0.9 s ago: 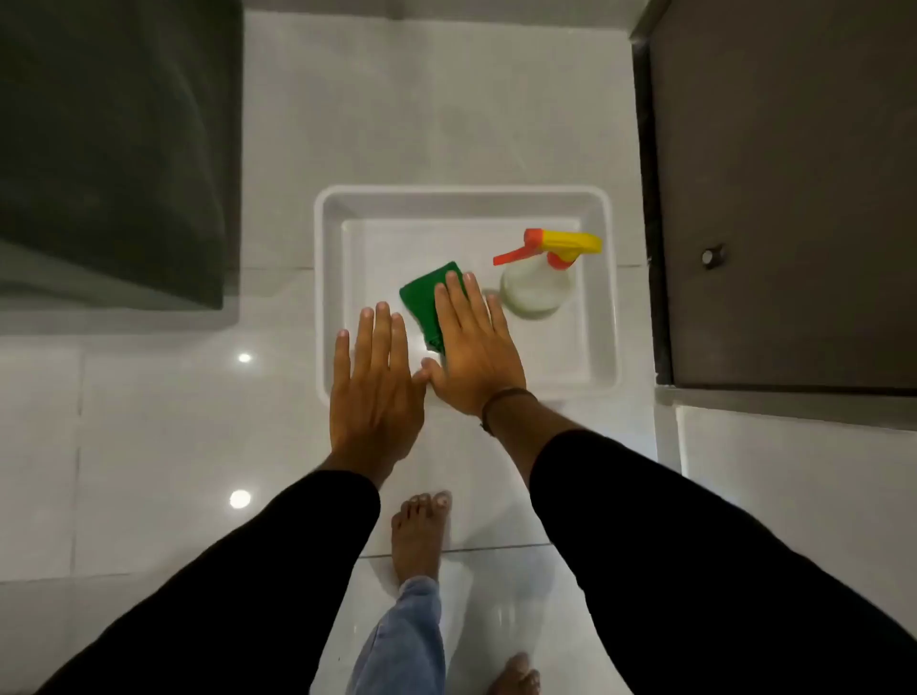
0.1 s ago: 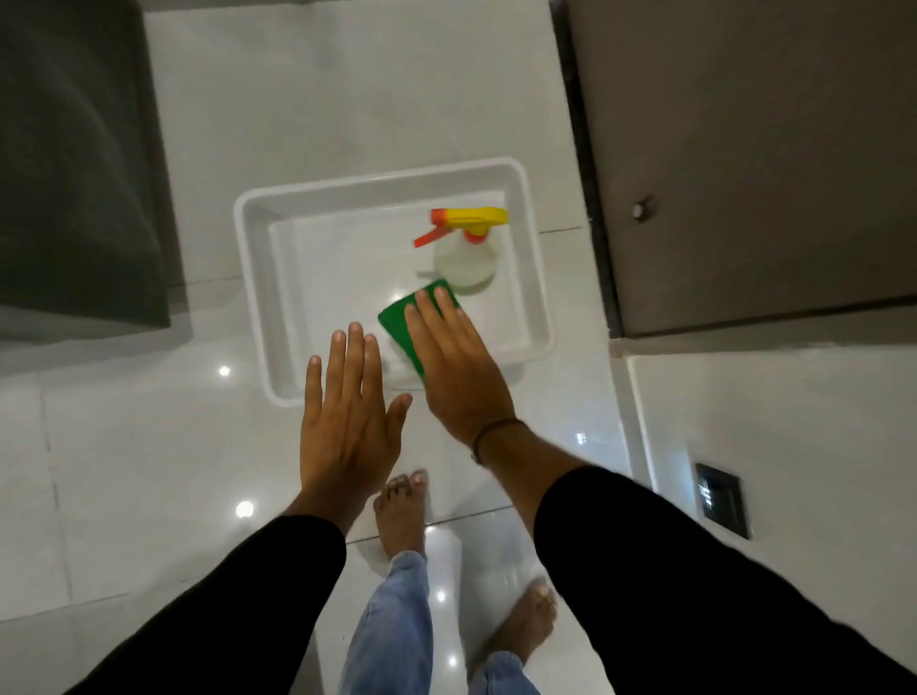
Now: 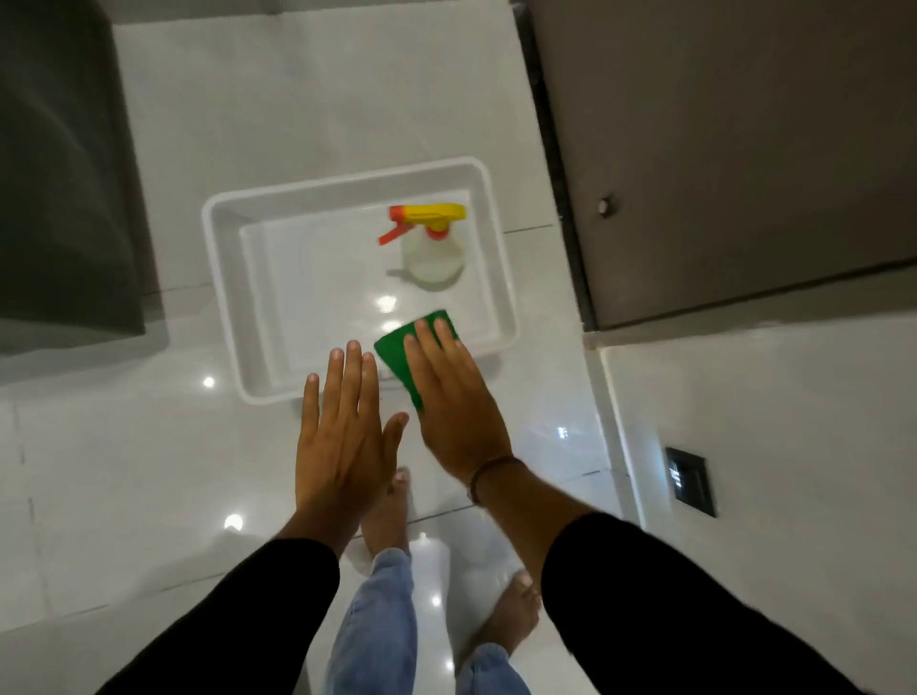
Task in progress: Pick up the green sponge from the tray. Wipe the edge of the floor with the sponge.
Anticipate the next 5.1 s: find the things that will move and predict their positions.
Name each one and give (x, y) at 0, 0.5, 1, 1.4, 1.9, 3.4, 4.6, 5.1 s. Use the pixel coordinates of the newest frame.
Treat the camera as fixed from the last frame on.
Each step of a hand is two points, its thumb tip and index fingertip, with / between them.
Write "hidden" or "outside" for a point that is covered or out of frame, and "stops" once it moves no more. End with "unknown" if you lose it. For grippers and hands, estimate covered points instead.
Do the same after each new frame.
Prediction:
green sponge: (417, 354) (570, 475) (566, 400) (573, 389) (581, 418) (600, 501) (576, 402) (567, 370)
left hand: (403, 413)/(364, 361) (527, 495)/(505, 451) (524, 426)/(514, 394) stops
right hand: (433, 395)/(428, 341) (567, 505)/(576, 461) (574, 419)/(571, 389) (576, 413)/(577, 381) (585, 440)/(589, 408) (589, 513)/(608, 487) (584, 431)/(587, 397) (568, 388)/(575, 360)

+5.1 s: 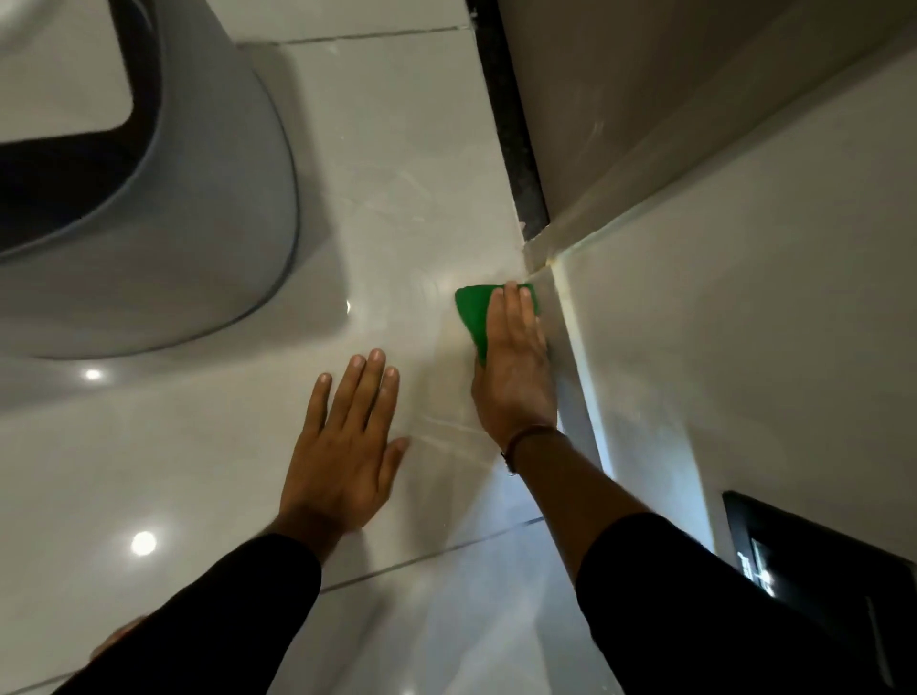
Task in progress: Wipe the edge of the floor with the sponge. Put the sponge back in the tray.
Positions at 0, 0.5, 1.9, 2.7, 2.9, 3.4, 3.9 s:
green sponge: (494, 317) (501, 344) (561, 583) outside hidden outside outside
left hand: (397, 430)/(380, 367) (397, 432)/(381, 368) (397, 434)/(380, 370) outside unknown
right hand: (498, 352)/(510, 294) (497, 370)/(512, 311) (559, 609)/(565, 570) outside unknown

